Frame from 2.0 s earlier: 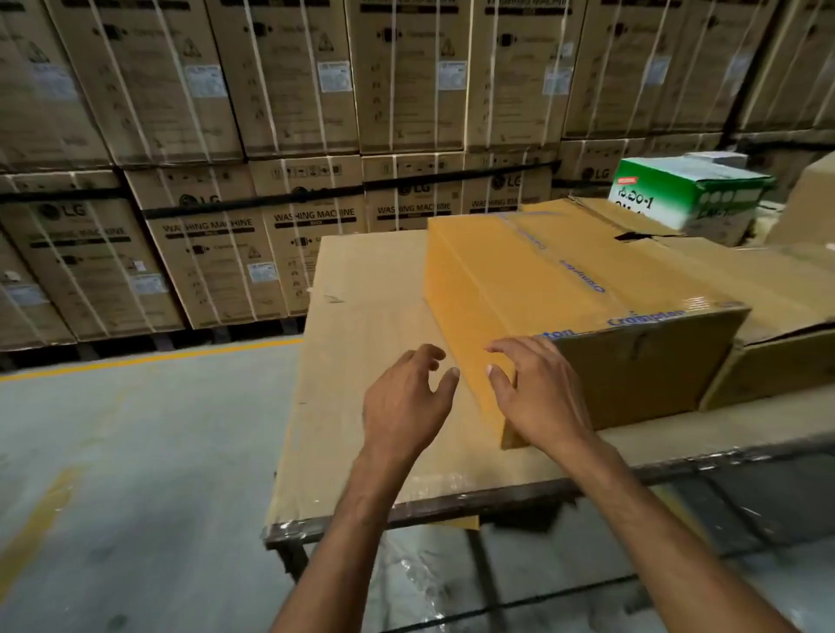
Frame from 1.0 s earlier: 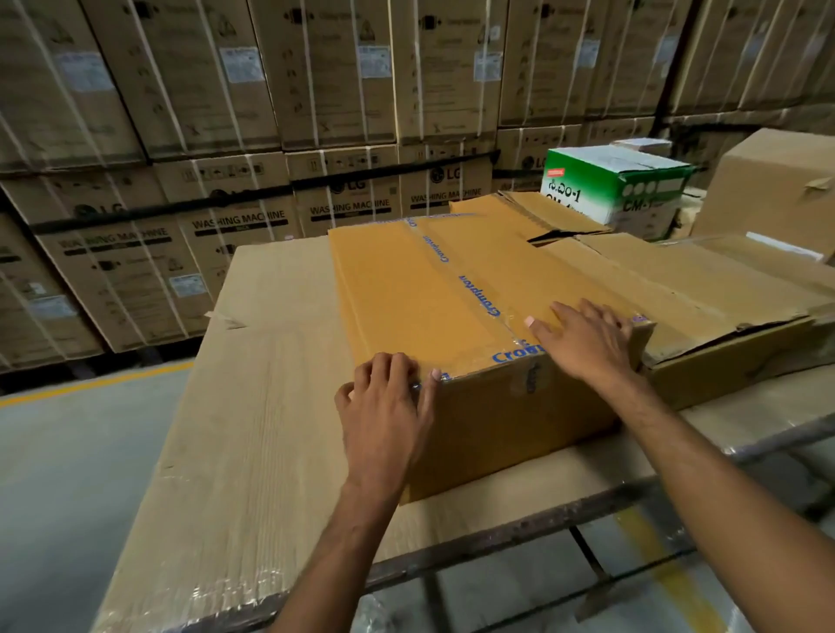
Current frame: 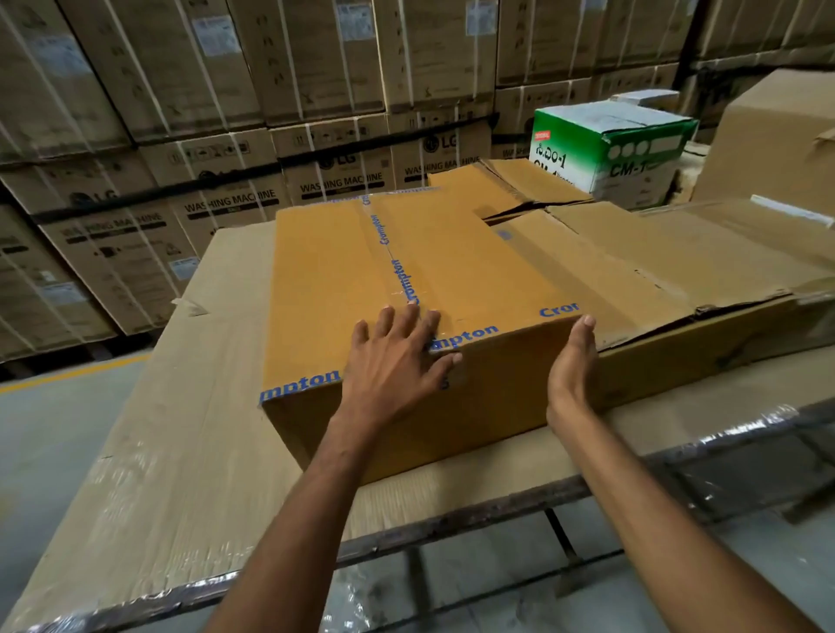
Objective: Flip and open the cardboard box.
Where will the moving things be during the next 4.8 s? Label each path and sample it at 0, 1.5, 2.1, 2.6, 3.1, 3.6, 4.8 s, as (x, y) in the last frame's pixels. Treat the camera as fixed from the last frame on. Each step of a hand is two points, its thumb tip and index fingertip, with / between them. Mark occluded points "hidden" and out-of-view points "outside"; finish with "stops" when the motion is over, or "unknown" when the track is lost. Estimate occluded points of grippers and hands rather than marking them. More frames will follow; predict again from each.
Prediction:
large orange-brown Crompton cardboard box: (411, 320) (321, 327) (291, 299) (270, 298) (258, 302) (275, 295) (254, 289)
left hand: (456, 353)/(434, 311) (411, 350)/(399, 302) (357, 274)/(308, 220) (212, 251)/(131, 215) (215, 278)/(113, 244) (375, 283)/(396, 200) (354, 300)/(350, 227)
right hand: (587, 319)/(570, 321) (462, 426)/(427, 427) (405, 334)/(407, 338) (331, 273)/(376, 240) (337, 288)/(371, 255) (411, 282)/(389, 272) (412, 377)/(408, 364)

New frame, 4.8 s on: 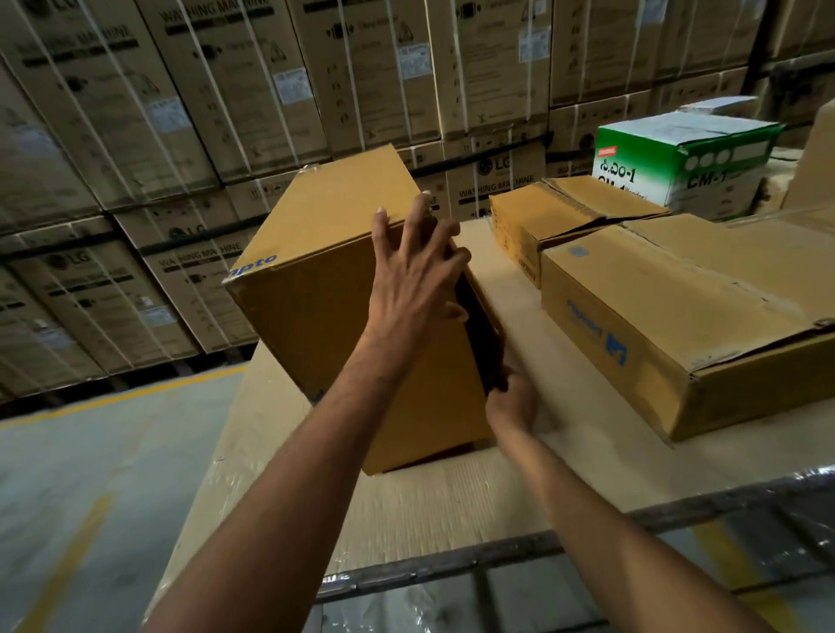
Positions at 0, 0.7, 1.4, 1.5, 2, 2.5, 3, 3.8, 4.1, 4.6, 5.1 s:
large orange-brown Crompton cardboard box: (365, 307) (295, 354) (296, 380) (294, 378) (282, 381) (292, 379) (271, 383) (273, 380) (264, 388) (274, 372) (275, 372)
left hand: (458, 314)/(457, 248) (234, 362)/(192, 343) (188, 409)/(156, 385) (160, 407)/(145, 389) (274, 334)/(262, 308) (284, 391)/(267, 347) (156, 339)/(154, 293) (64, 426)/(16, 400) (176, 368)/(191, 350) (264, 351)/(282, 321) (348, 289)/(369, 260)
right hand: (501, 391)/(495, 378) (392, 338)/(376, 309) (359, 359)/(356, 332) (382, 326)/(383, 287) (326, 321)/(291, 280) (296, 378)/(284, 344) (192, 357)/(185, 348) (116, 426)/(95, 420) (236, 368)/(226, 338) (288, 336)/(298, 308) (431, 279)/(423, 215)

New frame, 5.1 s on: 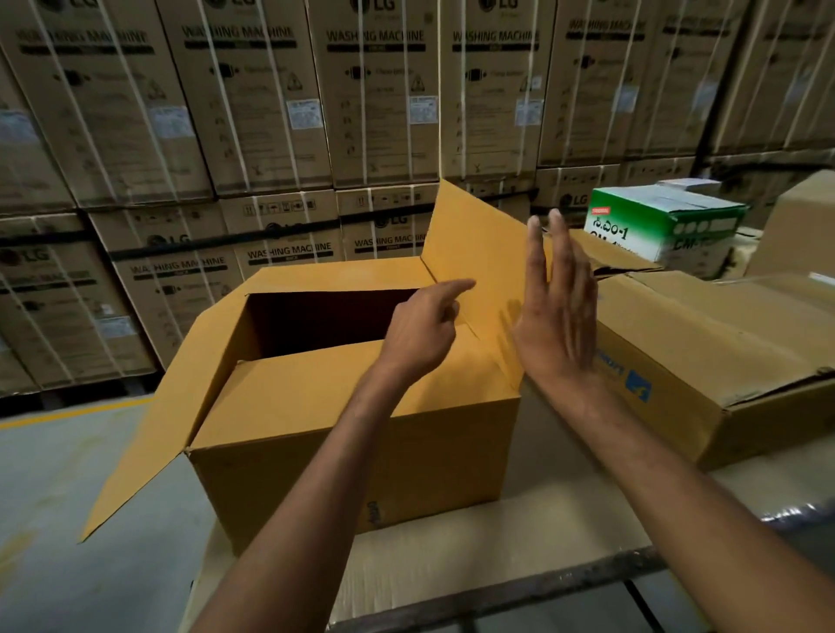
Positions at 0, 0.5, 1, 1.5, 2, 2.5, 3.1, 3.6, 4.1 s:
large orange-brown Crompton cardboard box: (352, 385) (349, 396) (359, 393) (373, 384) (378, 425) (382, 409) (360, 383) (353, 367) (364, 385)
left hand: (450, 306)/(470, 280) (456, 363)/(461, 345) (348, 341)/(340, 342) (333, 235)/(319, 265) (382, 487)/(379, 469) (373, 358)/(370, 355) (334, 304)/(327, 287) (317, 279)/(307, 240) (323, 285)/(309, 260)
right hand: (532, 303)/(536, 244) (502, 354)/(506, 375) (391, 331)/(393, 335) (404, 240)/(426, 267) (454, 479)/(437, 477) (391, 335)/(375, 322) (389, 297)/(379, 279) (379, 270)/(369, 227) (384, 287)/(375, 255)

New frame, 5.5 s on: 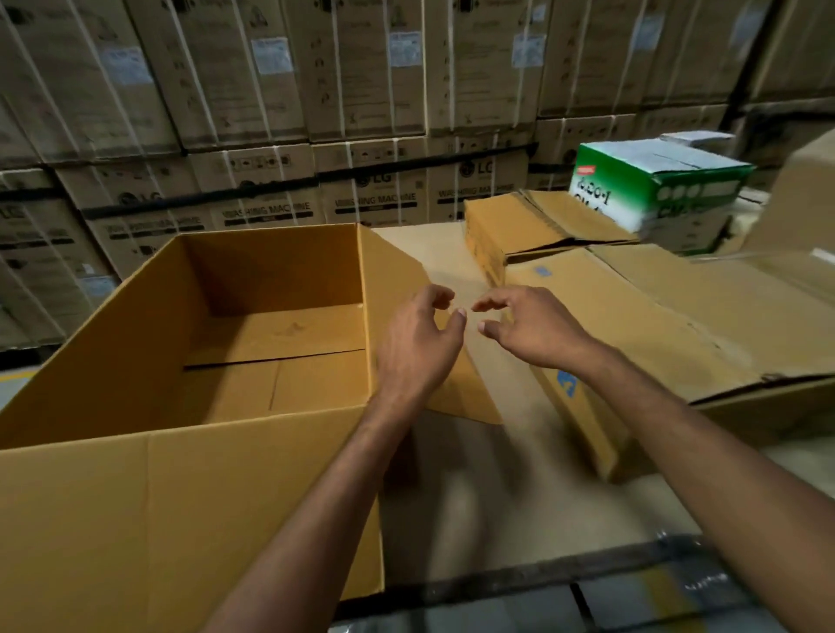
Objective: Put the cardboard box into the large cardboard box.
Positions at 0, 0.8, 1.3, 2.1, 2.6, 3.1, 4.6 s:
flat brown Flipkart cardboard box: (659, 346) (697, 342) (700, 347) (706, 306) (658, 222) (423, 184) (158, 336)
left hand: (465, 304)/(450, 287) (662, 358)/(611, 334) (629, 365)/(580, 334) (604, 297)/(538, 273) (544, 193)/(501, 177) (291, 154)/(261, 145) (127, 336)/(124, 331)
right hand: (478, 322)/(472, 303) (736, 328)/(760, 316) (709, 336)/(744, 321) (792, 294)/(815, 277) (748, 200)/(774, 188) (509, 147)/(545, 132) (273, 321)/(306, 317)

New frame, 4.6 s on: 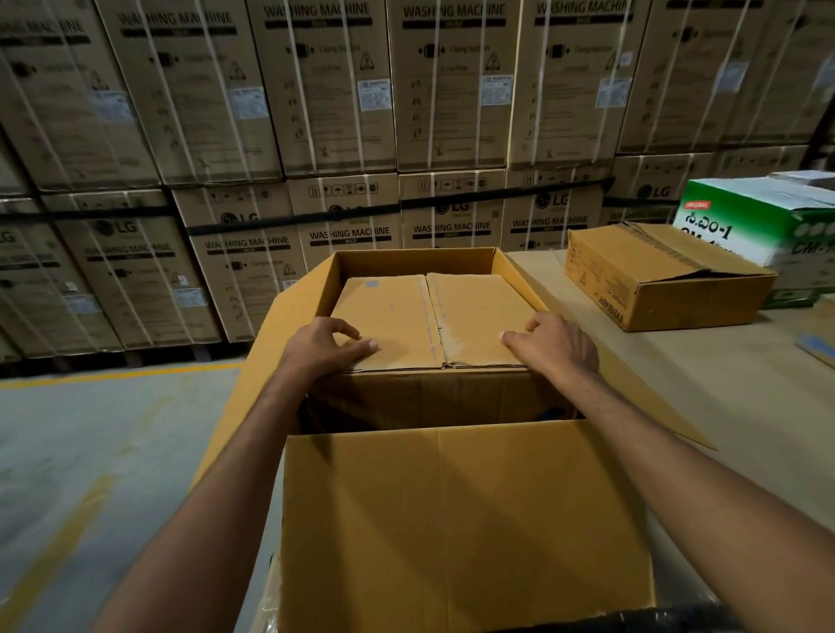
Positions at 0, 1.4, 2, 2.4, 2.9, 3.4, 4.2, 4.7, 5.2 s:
flat brown Flipkart cardboard box: (437, 339) (437, 352) (434, 344) (428, 343) (412, 344) (412, 344) (425, 347) (450, 344) (462, 348)
left hand: (378, 339)/(359, 335) (397, 398)/(377, 365) (441, 404)/(428, 377) (421, 362)/(417, 336) (260, 308)/(262, 280) (280, 319)/(278, 286) (418, 380)/(422, 382) (570, 370)/(551, 319) (573, 384)/(567, 356)
right hand: (504, 333)/(526, 330) (482, 399)/(500, 356) (443, 372)/(436, 360) (431, 323)/(423, 336) (337, 339)/(303, 313) (348, 354)/(318, 331) (432, 370)/(435, 367) (555, 296)/(552, 283) (573, 324)/(569, 304)

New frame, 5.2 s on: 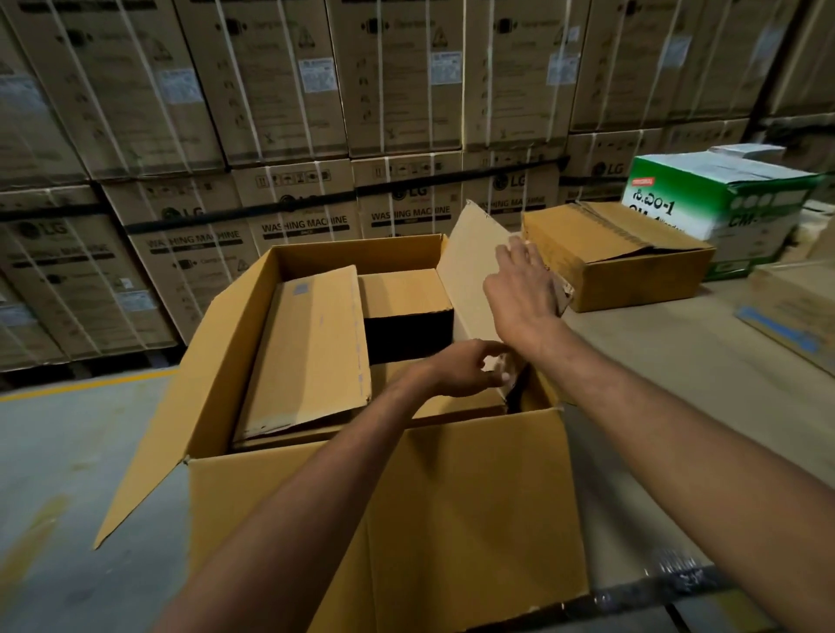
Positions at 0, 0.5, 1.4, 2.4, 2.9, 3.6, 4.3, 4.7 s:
flat brown Flipkart cardboard box: (391, 346) (385, 346) (364, 346) (359, 341) (367, 366) (370, 353) (373, 373) (375, 354)
left hand: (506, 377)/(502, 347) (411, 380)/(413, 373) (288, 355)/(286, 347) (288, 339)/(281, 358) (333, 450)/(335, 413) (333, 397)/(331, 365) (347, 371)/(339, 335) (327, 300)/(317, 251)
right hand: (506, 313)/(502, 292) (422, 355)/(409, 362) (346, 368)/(358, 366) (407, 332)/(406, 349) (461, 406)/(417, 413) (467, 362)/(473, 328) (407, 357)/(397, 322) (401, 292)/(389, 238)

